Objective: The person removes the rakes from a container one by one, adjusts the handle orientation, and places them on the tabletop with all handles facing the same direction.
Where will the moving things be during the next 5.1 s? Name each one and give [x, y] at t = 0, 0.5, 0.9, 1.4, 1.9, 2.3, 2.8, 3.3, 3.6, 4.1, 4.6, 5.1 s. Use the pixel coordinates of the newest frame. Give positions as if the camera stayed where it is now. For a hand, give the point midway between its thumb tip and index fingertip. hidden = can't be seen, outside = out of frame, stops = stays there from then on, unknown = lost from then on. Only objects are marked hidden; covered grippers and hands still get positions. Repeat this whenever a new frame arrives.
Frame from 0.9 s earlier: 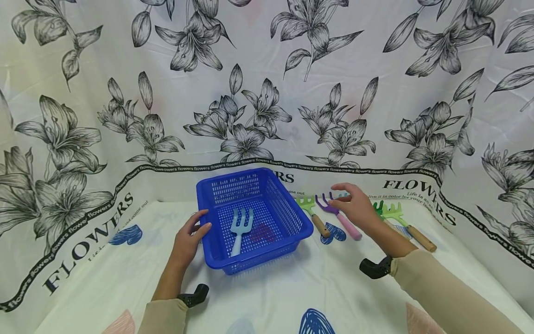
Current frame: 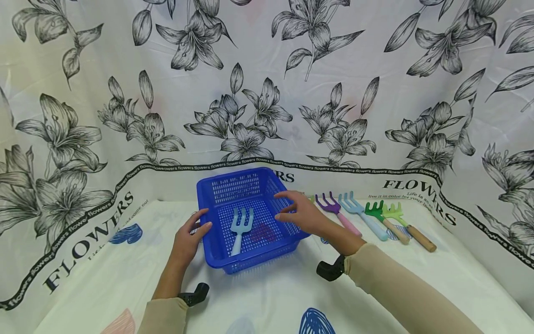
light blue toy rake: [239, 233] [239, 233] [239, 233] [239, 233] [243, 233] [247, 232] [254, 217] [262, 207] [263, 206] [286, 189] [324, 194] [337, 210]
right hand: [269, 207] [238, 223] [223, 232] [218, 244] [219, 248] [221, 248] [232, 225] [253, 207] [268, 198] [301, 188] [338, 195] [353, 213]

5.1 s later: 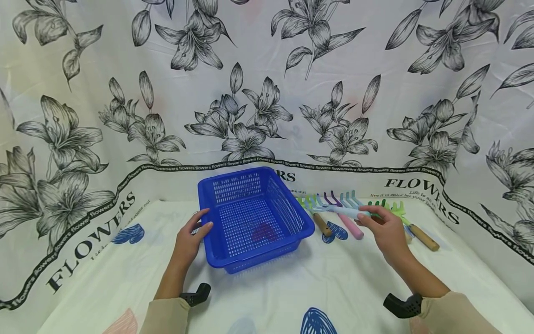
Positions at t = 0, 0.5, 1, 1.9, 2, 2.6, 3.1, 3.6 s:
light blue toy rake: [338, 210] [345, 222] [359, 235] [353, 263] stops
right hand: [354, 212] [364, 227] [380, 246] [366, 285] [364, 285] [357, 283] [360, 283] [362, 277]

